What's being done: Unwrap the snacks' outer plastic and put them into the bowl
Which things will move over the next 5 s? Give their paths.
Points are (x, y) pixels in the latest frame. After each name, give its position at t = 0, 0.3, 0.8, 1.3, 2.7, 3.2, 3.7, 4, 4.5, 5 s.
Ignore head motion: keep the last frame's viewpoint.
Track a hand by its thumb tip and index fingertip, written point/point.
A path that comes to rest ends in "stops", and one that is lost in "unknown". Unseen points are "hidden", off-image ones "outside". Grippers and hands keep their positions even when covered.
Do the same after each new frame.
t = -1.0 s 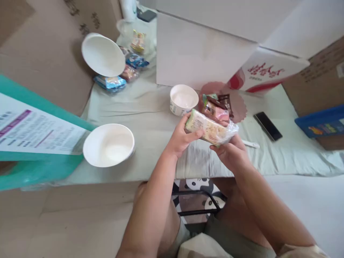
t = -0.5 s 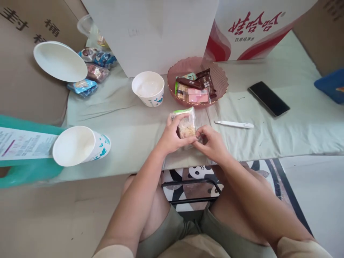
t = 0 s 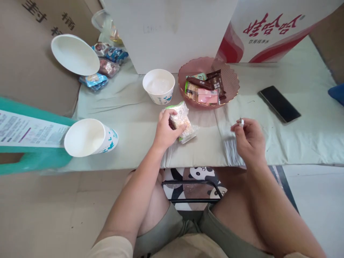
stack of green-yellow and brown snack bars: (181, 123) (176, 120) (183, 114) hidden (187, 131) (187, 132) (181, 135) (185, 135) (184, 135) (211, 73)
clear plastic wrap: (181, 120) (178, 116) (183, 112) hidden (192, 126) (187, 132) (178, 146) (184, 149) (185, 150) (190, 139)
white utility knife: (241, 123) (196, 137) (195, 128) (221, 130) (238, 130) stops
left hand: (183, 126)/(176, 115) (185, 130)/(178, 116) (188, 130)/(184, 122) unknown
right hand: (231, 126)/(230, 125) (195, 129)/(194, 131) (189, 116)/(190, 135) (215, 134)/(219, 145) (203, 139)/(201, 126) (216, 152)/(212, 152) (188, 142)/(179, 125) (191, 143)/(184, 130) (192, 141)/(184, 130) (214, 93)/(217, 68)

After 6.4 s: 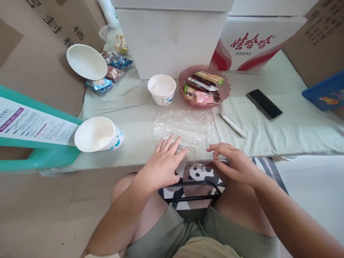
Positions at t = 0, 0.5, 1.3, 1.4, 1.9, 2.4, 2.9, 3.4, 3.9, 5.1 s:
clear plastic wrap: (187, 130) (190, 130) (193, 121) (193, 121) (189, 127) (189, 130) (185, 147) (194, 130) (192, 125) (189, 136)
left hand: (174, 170)/(187, 148) (193, 164)/(196, 138) (165, 119)/(163, 121) (166, 114)/(163, 119) (161, 121)/(160, 126) (168, 124)/(166, 114) (180, 136)/(180, 126) (186, 126)/(187, 125) (177, 119)/(180, 117) (179, 125)/(179, 125)
right hand: (215, 158)/(216, 163) (224, 130)/(227, 131) (223, 126)/(228, 125) (224, 125)/(227, 124) (222, 124)/(223, 119) (188, 143)/(182, 134) (187, 139)/(183, 133) (197, 119)/(200, 120) (196, 123)/(201, 122) (210, 124)/(206, 121)

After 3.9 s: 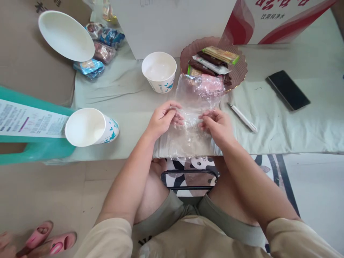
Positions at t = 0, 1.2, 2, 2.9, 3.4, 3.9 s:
clear plastic wrap: (195, 117) (189, 130) (196, 123) (183, 112) (151, 68) (155, 75)
left hand: (177, 111)/(181, 109) (179, 118)/(179, 119) (183, 120)/(185, 117) (182, 121)/(183, 122) (154, 96)/(161, 98) (143, 89)/(148, 99)
right hand: (199, 117)/(205, 115) (216, 119)/(211, 115) (211, 119)/(209, 120) (179, 116)/(185, 113) (156, 66)/(154, 46) (131, 65)/(129, 60)

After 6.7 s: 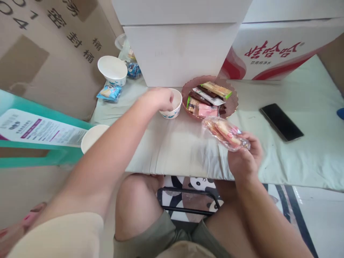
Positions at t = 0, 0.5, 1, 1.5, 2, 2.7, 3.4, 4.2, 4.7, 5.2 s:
white utility knife: (238, 145) (238, 145) (238, 145) (238, 145) (238, 145) (238, 145) (210, 146) (207, 148) (234, 138) (241, 145)
pink snack packets: (226, 134) (233, 135) (209, 136) (191, 136) (172, 138) (183, 138) (186, 136) (171, 130) (180, 143) (188, 151)
clear plastic wrap: (224, 133) (231, 134) (209, 134) (191, 135) (172, 135) (183, 136) (186, 134) (169, 128) (178, 140) (183, 145)
left hand: (167, 110)/(170, 107) (172, 96)/(171, 99) (181, 115)/(181, 111) (179, 138)/(180, 126) (176, 142)/(176, 131) (182, 140)/(184, 130) (185, 143)/(184, 139) (174, 133)/(166, 126) (171, 133)/(168, 122) (167, 132)/(166, 132)
right hand: (237, 147)/(239, 139) (244, 146)/(243, 138) unknown

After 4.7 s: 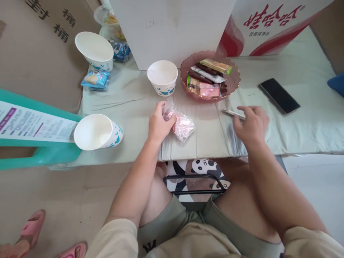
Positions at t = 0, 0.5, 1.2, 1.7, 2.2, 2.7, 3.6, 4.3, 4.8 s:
white utility knife: (236, 115) (242, 120) stops
pink snack packets: (183, 126) (193, 132) (195, 120) (197, 124) (198, 125) (193, 123) (233, 110) (215, 85) (218, 86)
clear plastic wrap: (180, 123) (187, 127) (192, 119) (194, 136) (195, 137) (194, 136) (197, 134) (196, 132) (196, 130)
left hand: (172, 117)/(167, 105) (167, 116)/(166, 116) (173, 114)/(175, 114) (170, 142)/(172, 145) (184, 127)/(187, 122) (187, 137)/(186, 117) (186, 138)/(181, 113) unknown
right hand: (232, 119)/(231, 110) (217, 126)/(211, 129) (219, 120)/(215, 122) (217, 145)/(214, 146) (214, 127)/(218, 106) (196, 125)/(207, 101) (226, 117)/(234, 104) (217, 80)/(218, 75) (225, 126)/(219, 117)

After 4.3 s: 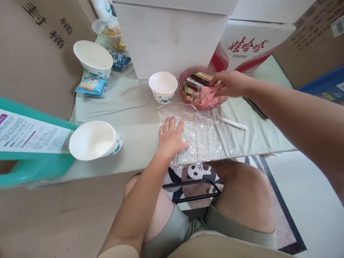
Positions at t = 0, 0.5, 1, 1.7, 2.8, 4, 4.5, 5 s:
clear plastic wrap: (196, 136) (196, 135) (191, 134) (208, 132) (196, 134) (187, 145) (191, 143) (195, 127)
right hand: (213, 90)/(213, 87) (225, 129)/(219, 121) (221, 150)/(216, 152) (235, 130)/(236, 133) (231, 135)/(220, 139) (212, 147)/(216, 127) (187, 135)/(191, 137) (203, 122)/(200, 122)

